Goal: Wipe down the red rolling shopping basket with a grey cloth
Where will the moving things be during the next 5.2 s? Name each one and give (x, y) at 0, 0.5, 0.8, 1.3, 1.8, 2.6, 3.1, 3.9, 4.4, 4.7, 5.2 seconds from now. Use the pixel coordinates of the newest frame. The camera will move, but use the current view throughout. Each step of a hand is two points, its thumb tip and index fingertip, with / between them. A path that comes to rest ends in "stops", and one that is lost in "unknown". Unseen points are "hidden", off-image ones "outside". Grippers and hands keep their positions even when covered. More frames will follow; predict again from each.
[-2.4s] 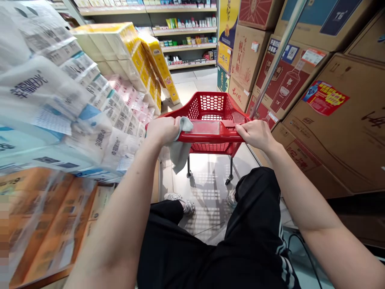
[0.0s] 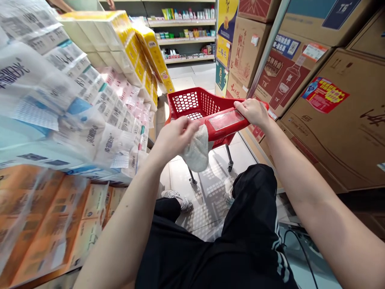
red rolling shopping basket: (203, 118) (201, 118) (200, 115) (199, 114) (198, 114) (198, 116) (200, 118) (201, 128) (201, 129) (212, 129) (198, 129)
grey cloth: (197, 148) (187, 143) (199, 137) (206, 135) (209, 141) (200, 148) (210, 141) (186, 139) (207, 154) (201, 126) (233, 127)
left hand: (200, 124)/(197, 131) (218, 147)/(211, 125) (205, 143)/(202, 126) (210, 131)/(205, 126) (215, 138)/(206, 132) (201, 133)/(192, 143) (203, 140)/(205, 140) (184, 142)/(185, 134) (210, 150)/(215, 145) (201, 119)/(207, 110) (233, 129)/(233, 114)
right hand: (236, 102)/(239, 116) (235, 98)/(239, 110) (233, 97)/(234, 110) (237, 92)/(237, 105) (236, 95)/(238, 110) (240, 95)/(245, 107) (240, 89)/(242, 105) (241, 103)/(244, 106) (246, 101)/(248, 107) (246, 102)/(246, 107) (245, 100)/(244, 104)

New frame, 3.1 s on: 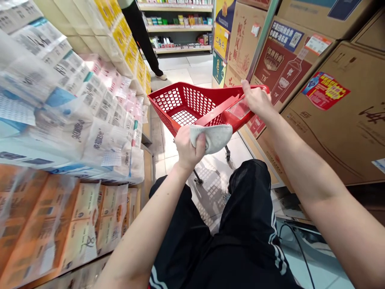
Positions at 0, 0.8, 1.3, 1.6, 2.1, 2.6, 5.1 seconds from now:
red rolling shopping basket: (200, 112) (200, 123) (201, 124) (212, 125) (196, 124) (197, 120) (201, 114)
grey cloth: (211, 137) (184, 135) (208, 151) (202, 121) (233, 122) (238, 103) (218, 124)
left hand: (203, 137)/(205, 137) (182, 138)/(183, 129) (212, 147)/(216, 142) (202, 114)/(208, 103) (233, 125)/(234, 109) (239, 105)/(236, 93) (223, 124)/(219, 124)
right hand: (243, 82)/(244, 100) (243, 97)/(246, 101) (249, 95)/(250, 101) (249, 96)/(248, 102) (247, 94)/(245, 99) (249, 93)/(245, 97) (248, 88)/(247, 93)

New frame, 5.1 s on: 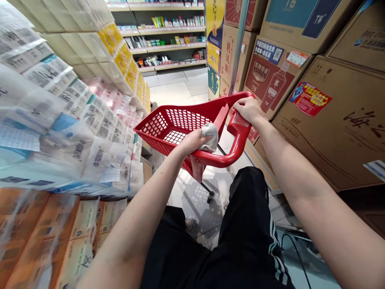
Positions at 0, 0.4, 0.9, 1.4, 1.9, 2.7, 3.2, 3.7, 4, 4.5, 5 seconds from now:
grey cloth: (209, 137) (189, 126) (199, 150) (189, 150) (184, 146) (192, 147) (198, 161) (221, 147) (211, 160) (206, 159) (206, 145)
left hand: (212, 138)/(210, 137) (188, 121)/(188, 118) (213, 155)/(214, 139) (216, 165)/(221, 147) (224, 137)/(212, 140) (184, 142)/(192, 150) (235, 155)/(222, 146) (222, 141)/(216, 150) (218, 167)/(213, 148) (205, 157)/(207, 151) (201, 135)/(203, 149)

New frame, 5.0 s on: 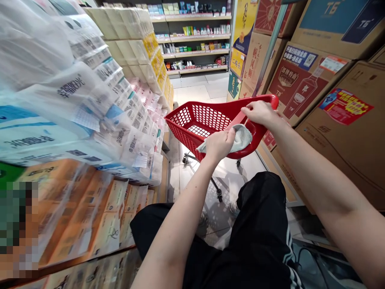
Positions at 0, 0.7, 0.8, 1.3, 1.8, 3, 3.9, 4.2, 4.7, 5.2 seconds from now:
grey cloth: (235, 140) (212, 150) (206, 147) (229, 154) (213, 146) (234, 155) (239, 142) (246, 146) (233, 151) (207, 153)
left hand: (233, 130)/(230, 144) (215, 148)/(215, 137) (210, 145)/(209, 135) (231, 152)/(232, 143) (217, 142)/(220, 138) (238, 150)/(238, 143) (240, 133)/(234, 146) (249, 139)/(240, 150) (246, 158)/(252, 143) (223, 155)/(205, 145)

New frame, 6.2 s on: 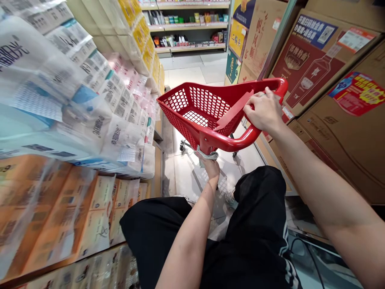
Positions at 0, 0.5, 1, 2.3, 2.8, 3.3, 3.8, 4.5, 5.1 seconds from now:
red rolling shopping basket: (209, 116) (209, 117) (207, 115) (212, 120) (212, 121) (213, 120) (213, 119) (214, 119) (219, 121)
grey cloth: (204, 155) (205, 157) (203, 156) (206, 151) (207, 150) (209, 148) (211, 147) (224, 133) (238, 131)
right hand: (247, 104)/(244, 106) (247, 105)/(245, 105) (247, 105)/(245, 107) (251, 107)/(249, 109) (259, 104)/(254, 105) (259, 103)/(256, 106) (262, 103)/(258, 107) (266, 101)/(260, 102) (250, 112)/(256, 114)

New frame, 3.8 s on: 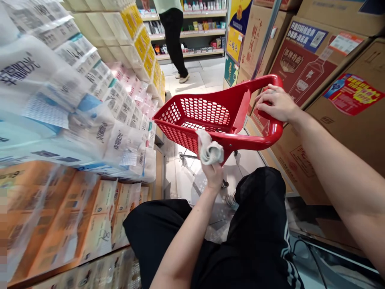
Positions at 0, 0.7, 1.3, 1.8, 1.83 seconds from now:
red rolling shopping basket: (211, 122) (212, 123) (217, 124) (220, 127) (220, 128)
grey cloth: (209, 149) (221, 135) (236, 133) (198, 135) (201, 136)
left hand: (212, 153)/(199, 140) (222, 139)/(227, 131) (234, 137)/(238, 130) (201, 140)/(206, 133) (204, 140)/(209, 134)
right hand: (257, 106)/(254, 109) (261, 104)/(255, 105) (246, 115)/(253, 116) unknown

